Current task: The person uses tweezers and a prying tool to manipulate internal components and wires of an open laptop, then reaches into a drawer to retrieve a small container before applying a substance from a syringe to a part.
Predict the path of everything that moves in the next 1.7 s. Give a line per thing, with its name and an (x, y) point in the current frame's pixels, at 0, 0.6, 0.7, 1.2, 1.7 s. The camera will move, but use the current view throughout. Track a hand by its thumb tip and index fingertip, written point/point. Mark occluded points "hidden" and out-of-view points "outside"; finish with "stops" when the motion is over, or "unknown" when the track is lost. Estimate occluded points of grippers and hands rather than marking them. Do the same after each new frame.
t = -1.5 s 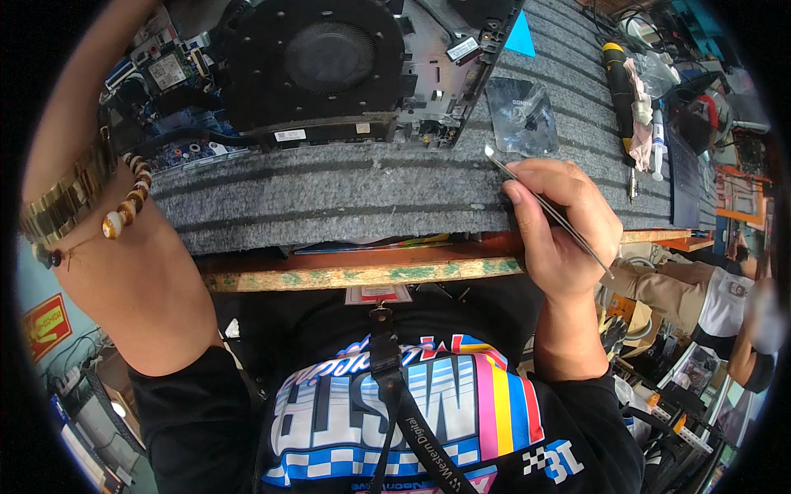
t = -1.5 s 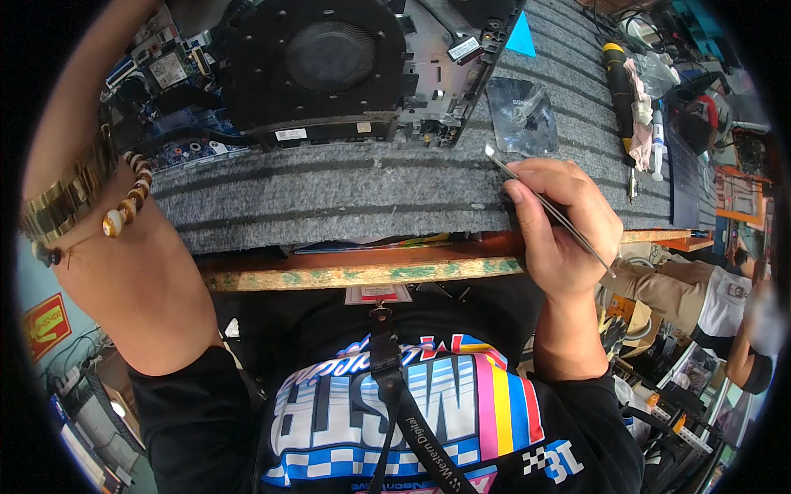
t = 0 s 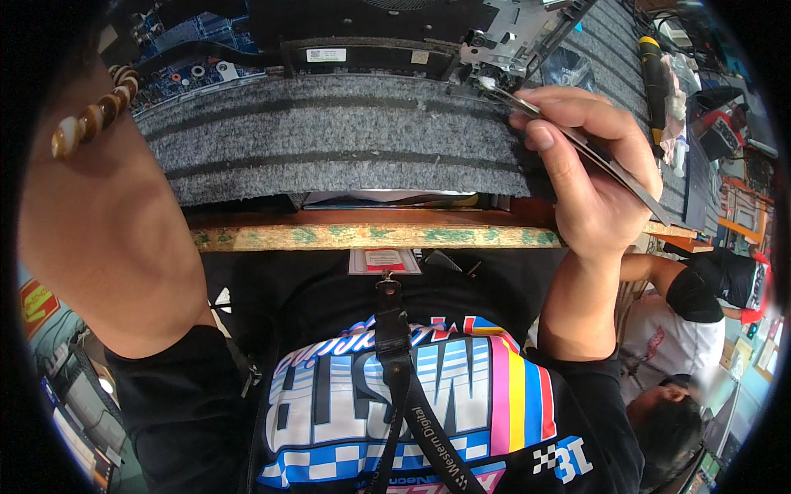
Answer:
left hand: (139, 75)/(114, 123) (123, 87)/(109, 140) (127, 86)/(113, 142) (115, 92)/(114, 151) (109, 99)/(98, 147)
right hand: (530, 127)/(548, 113) (539, 117)/(556, 95) stops

